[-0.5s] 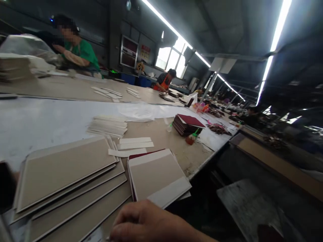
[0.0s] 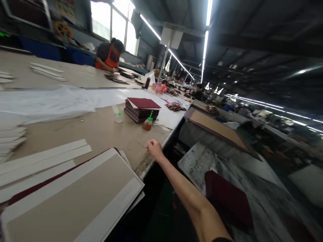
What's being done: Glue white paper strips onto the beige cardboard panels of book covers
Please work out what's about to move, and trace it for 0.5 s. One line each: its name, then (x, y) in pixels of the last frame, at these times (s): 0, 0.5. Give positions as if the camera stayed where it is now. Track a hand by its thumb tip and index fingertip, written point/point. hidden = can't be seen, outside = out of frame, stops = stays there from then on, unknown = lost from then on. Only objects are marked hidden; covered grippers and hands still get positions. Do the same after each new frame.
stack of maroon and beige book covers: (73, 198) (83, 214)
right hand: (144, 143)/(144, 147) (122, 167)/(130, 174)

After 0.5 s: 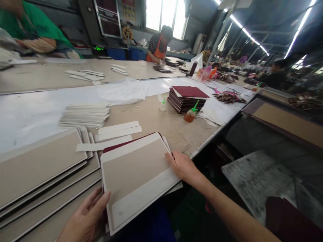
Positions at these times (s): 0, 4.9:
stack of maroon and beige book covers: (139, 178) (136, 147)
right hand: (167, 153)/(172, 161) (163, 152)/(161, 145)

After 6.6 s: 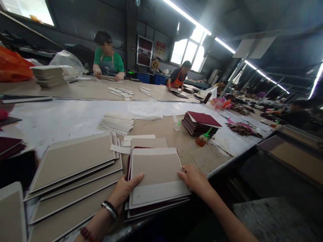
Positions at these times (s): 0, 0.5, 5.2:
stack of maroon and beige book covers: (156, 178) (156, 177) (208, 128)
left hand: (144, 174)/(139, 174) (142, 172)/(138, 175) (198, 126)/(184, 131)
right hand: (180, 172)/(182, 173) (180, 172)/(182, 175) (235, 129)/(219, 130)

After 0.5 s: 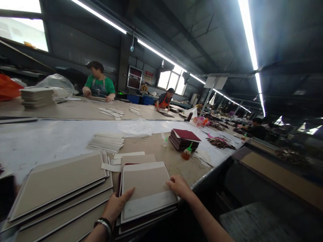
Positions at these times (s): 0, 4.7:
stack of maroon and beige book covers: (146, 191) (188, 143)
left hand: (132, 186)/(128, 192) (180, 141)/(169, 146)
right hand: (168, 183)/(170, 186) (206, 142)/(196, 143)

